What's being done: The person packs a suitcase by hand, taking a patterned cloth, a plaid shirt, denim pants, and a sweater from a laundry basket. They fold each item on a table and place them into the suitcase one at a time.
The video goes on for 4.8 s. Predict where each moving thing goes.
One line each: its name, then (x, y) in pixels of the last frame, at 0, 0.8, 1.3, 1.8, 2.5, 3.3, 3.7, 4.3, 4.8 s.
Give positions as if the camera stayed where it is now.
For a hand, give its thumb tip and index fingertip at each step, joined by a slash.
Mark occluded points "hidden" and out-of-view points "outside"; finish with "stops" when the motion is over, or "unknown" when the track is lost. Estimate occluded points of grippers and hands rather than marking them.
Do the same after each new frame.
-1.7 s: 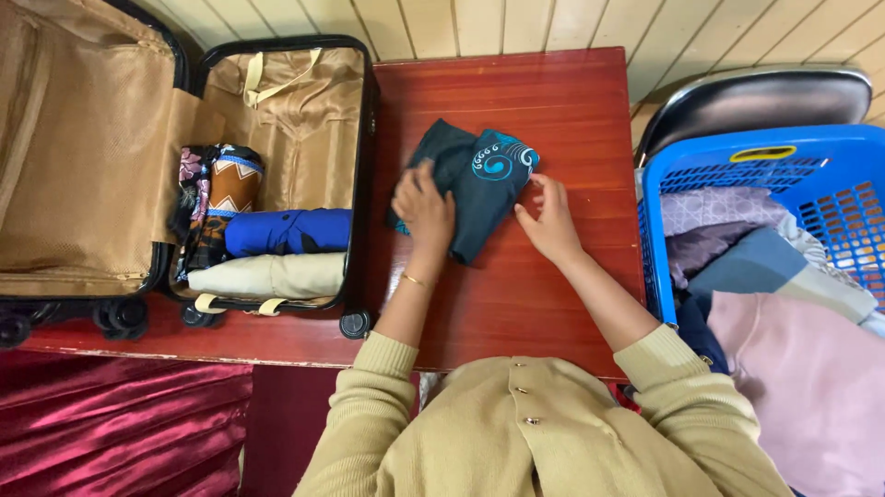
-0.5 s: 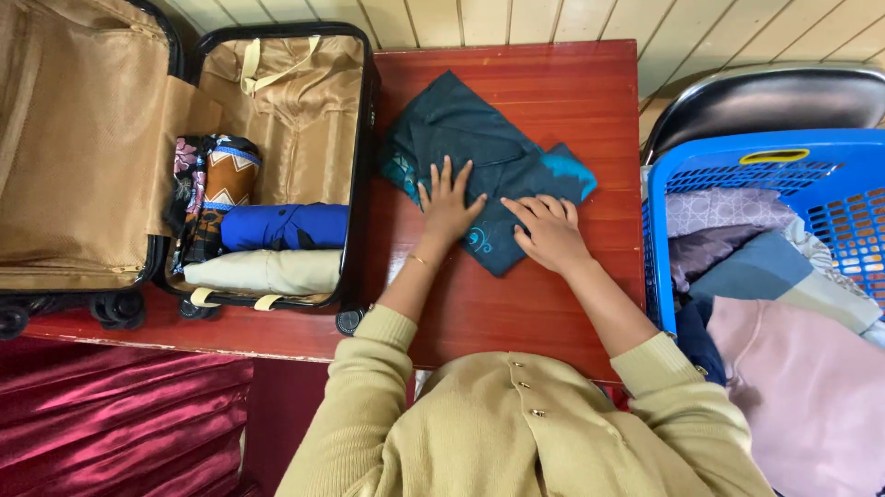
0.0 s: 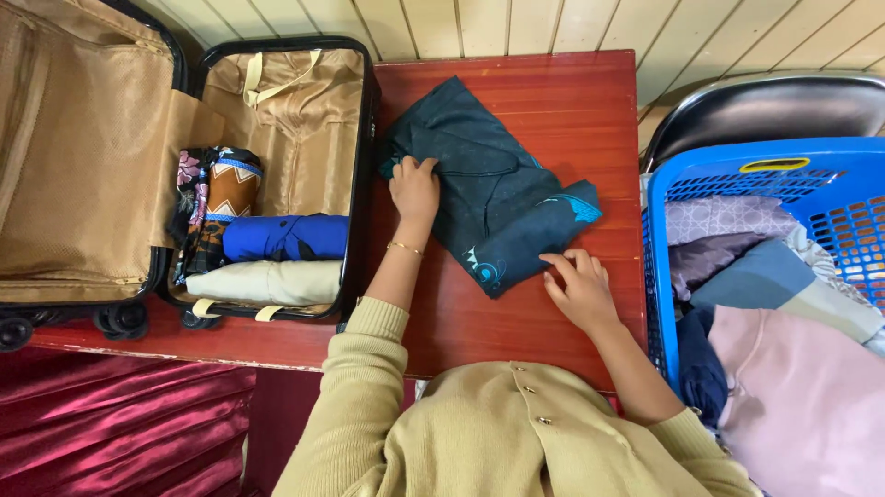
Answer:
teal patterned cloth: (487, 186) (484, 169) (491, 177) (489, 193) (491, 213) (477, 161) (486, 178) (490, 196) (486, 206)
left hand: (431, 175)/(434, 160) (478, 199)/(461, 165) (472, 173)/(455, 138) (489, 293)/(485, 295) (478, 274)/(461, 254) (464, 200)/(447, 179) (463, 259)/(457, 250) (471, 286)/(468, 288) (475, 304)/(468, 296)
right hand: (548, 279)/(544, 258) (500, 225)/(504, 193) (530, 314)/(533, 292) (550, 291)/(558, 258) (547, 268)/(567, 226) (523, 200)/(531, 187) (549, 256)/(556, 245) (567, 272)/(583, 276) (563, 277)/(563, 260)

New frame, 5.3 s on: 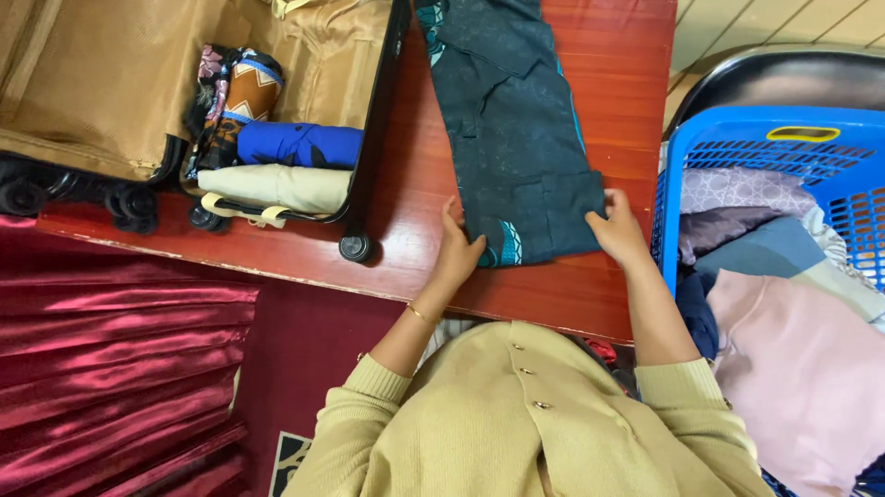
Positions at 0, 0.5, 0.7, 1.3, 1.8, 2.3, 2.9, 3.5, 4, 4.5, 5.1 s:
teal patterned cloth: (512, 131) (515, 137) (517, 141) (518, 138) (521, 136) (518, 137) (521, 126) (541, 134) (537, 156) (543, 169) (538, 159)
left hand: (482, 236)/(456, 200) (499, 270)/(496, 242) (498, 269)/(499, 244) (474, 226)/(471, 224) (485, 219)/(475, 208) (502, 228)/(498, 223) (502, 195)/(497, 196) (510, 213)/(505, 204) (513, 224)/(503, 219) (517, 263)/(512, 231) (511, 205)/(504, 206)
right hand: (588, 212)/(595, 194) (583, 254)/(580, 224) (582, 264)/(574, 233) (580, 226)/(586, 208) (536, 249)/(517, 229) (539, 230)/(529, 212) (547, 227)/(532, 198) (548, 222)/(547, 192) (558, 264)/(544, 226) (557, 257)/(553, 230) (570, 239)/(561, 205)

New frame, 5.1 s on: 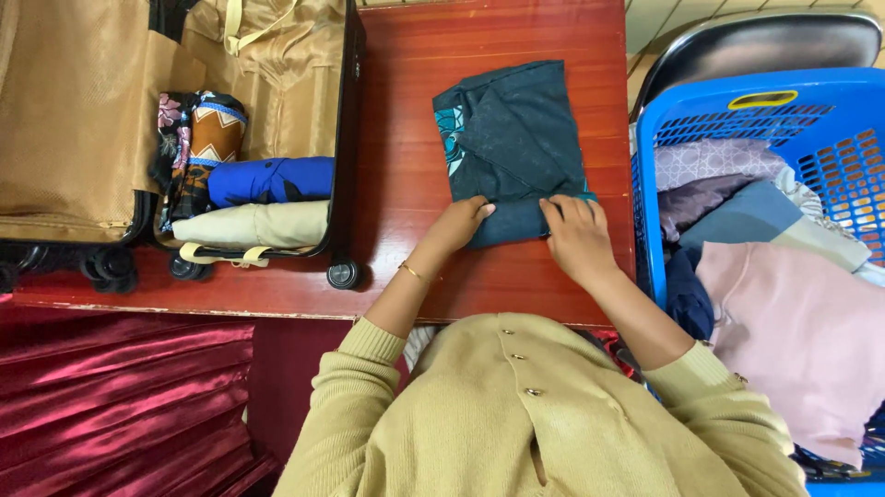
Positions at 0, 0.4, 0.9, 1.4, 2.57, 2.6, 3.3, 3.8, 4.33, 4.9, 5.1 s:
teal patterned cloth: (512, 159) (511, 163) (523, 168) (519, 167) (519, 170) (519, 170) (521, 195) (524, 196) (519, 212) (480, 224) (435, 238)
left hand: (491, 207)/(485, 209) (492, 211)/(484, 203) (510, 223)/(494, 207) (503, 193)/(488, 194) (497, 201)/(486, 180) (497, 198)/(486, 178) (501, 187)/(483, 189) (511, 186)/(499, 176) (511, 188)/(488, 182) (476, 215)/(461, 204) (427, 232)/(415, 207)
right hand: (554, 234)/(540, 202) (544, 234)/(530, 202) (546, 222)/(541, 203) (543, 208)/(535, 181) (532, 218)/(528, 174) (531, 217)/(527, 174) (531, 233)/(532, 192) (539, 215)/(535, 177) (535, 226)/(544, 190) (498, 247)/(501, 196) (452, 267)/(442, 192)

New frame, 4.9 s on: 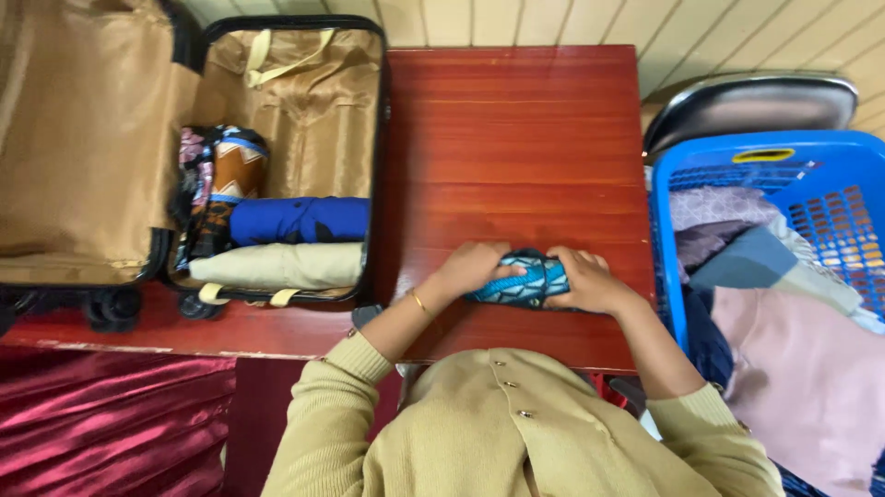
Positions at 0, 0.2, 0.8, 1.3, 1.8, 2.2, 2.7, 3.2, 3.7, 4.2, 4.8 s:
teal patterned cloth: (526, 280) (488, 296) (217, 164) (273, 170) (277, 174) (289, 177) (306, 179) (295, 180) (315, 180) (319, 183) (324, 180)
left hand: (523, 272)/(503, 258) (483, 292)/(467, 265) (201, 174)/(178, 146) (263, 172)/(255, 146) (260, 176)/(267, 152) (260, 181)/(276, 155) (274, 171)/(284, 156) (252, 180)/(270, 157) (315, 145)/(312, 121) (315, 158)/(324, 160) (312, 174)/(315, 162)
right hand: (544, 305)/(546, 253) (504, 327)/(493, 249) (243, 194)/(209, 137) (289, 198)/(277, 145) (292, 201)/(273, 151) (304, 203)/(280, 153) (333, 176)/(317, 155) (325, 189)/(304, 157) (327, 154)/(317, 129) (320, 153)/(314, 151) (362, 168)/(362, 157)

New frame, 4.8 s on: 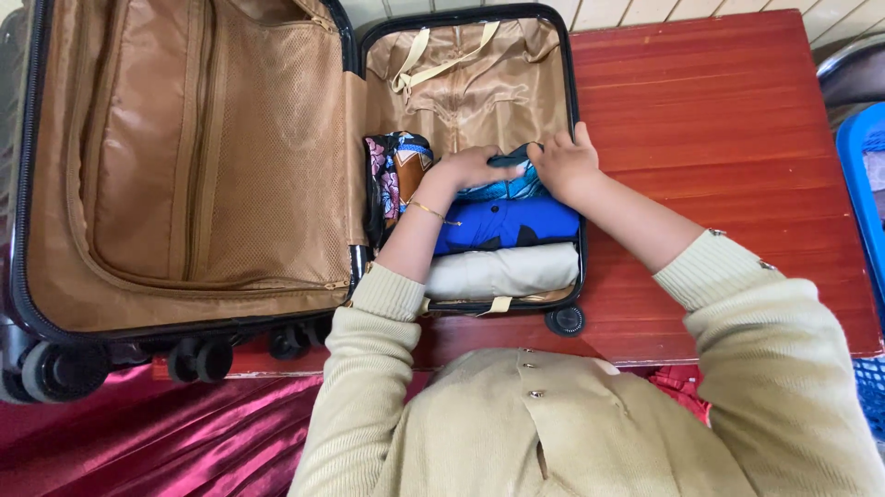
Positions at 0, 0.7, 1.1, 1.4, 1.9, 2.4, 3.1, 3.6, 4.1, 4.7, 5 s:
teal patterned cloth: (509, 181) (503, 188) (492, 181) (492, 179) (491, 182) (497, 185) (505, 189) (514, 177) (516, 181) (492, 169) (492, 169)
left hand: (521, 174)/(496, 163) (516, 177)/(493, 165) (449, 201)/(457, 174) (437, 191)/(466, 170) (478, 153)/(482, 138) (489, 168)/(484, 175) (495, 164)/(487, 176) (496, 155)/(492, 159) (488, 164)/(485, 159) (561, 217)/(531, 189) (647, 231)/(626, 197)
right hand: (547, 165)/(542, 153) (514, 154)/(523, 166) (512, 156)/(520, 160) (515, 157)/(520, 161) (511, 161)/(514, 164) (511, 164)/(515, 169) (510, 169)/(516, 169) (538, 139)/(532, 128) (564, 160)/(575, 129) (564, 168)/(568, 134) (631, 231)/(619, 214)

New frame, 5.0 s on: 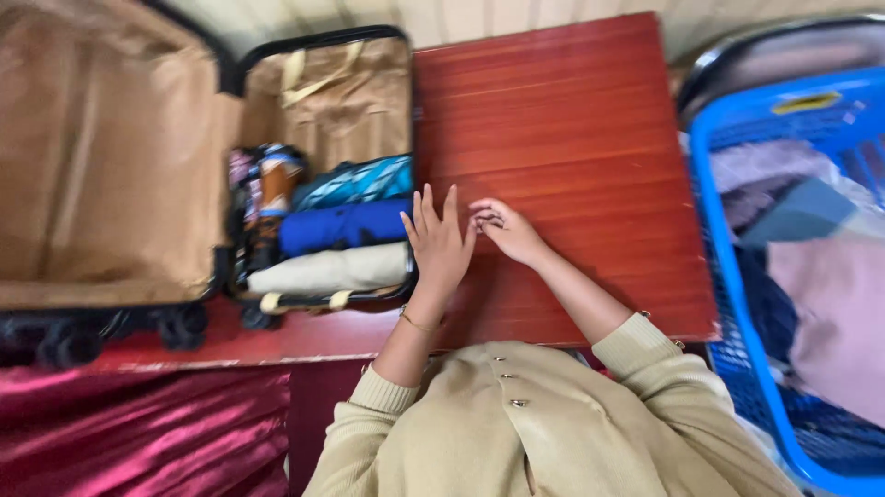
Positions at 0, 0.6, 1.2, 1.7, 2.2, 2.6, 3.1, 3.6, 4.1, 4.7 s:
pink sweater: (837, 315) (837, 315) (837, 315) (837, 315) (837, 315) (837, 315) (837, 315) (837, 315) outside outside
left hand: (471, 223)/(450, 191) (597, 212)/(592, 186) (595, 209)/(590, 186) (592, 209)/(587, 187) (591, 210)/(586, 187) (593, 210)/(587, 186) (590, 212)/(584, 189) (590, 211)/(586, 187) (695, 267)/(718, 250) (744, 259)/(769, 220)
right hand: (484, 224)/(472, 208) (753, 248)/(765, 234) (748, 273)/(742, 251) (721, 247)/(790, 233) (741, 246)/(767, 239) (761, 297)/(721, 270) (780, 282)/(761, 272) (847, 254)/outside (841, 244)/(874, 249) outside

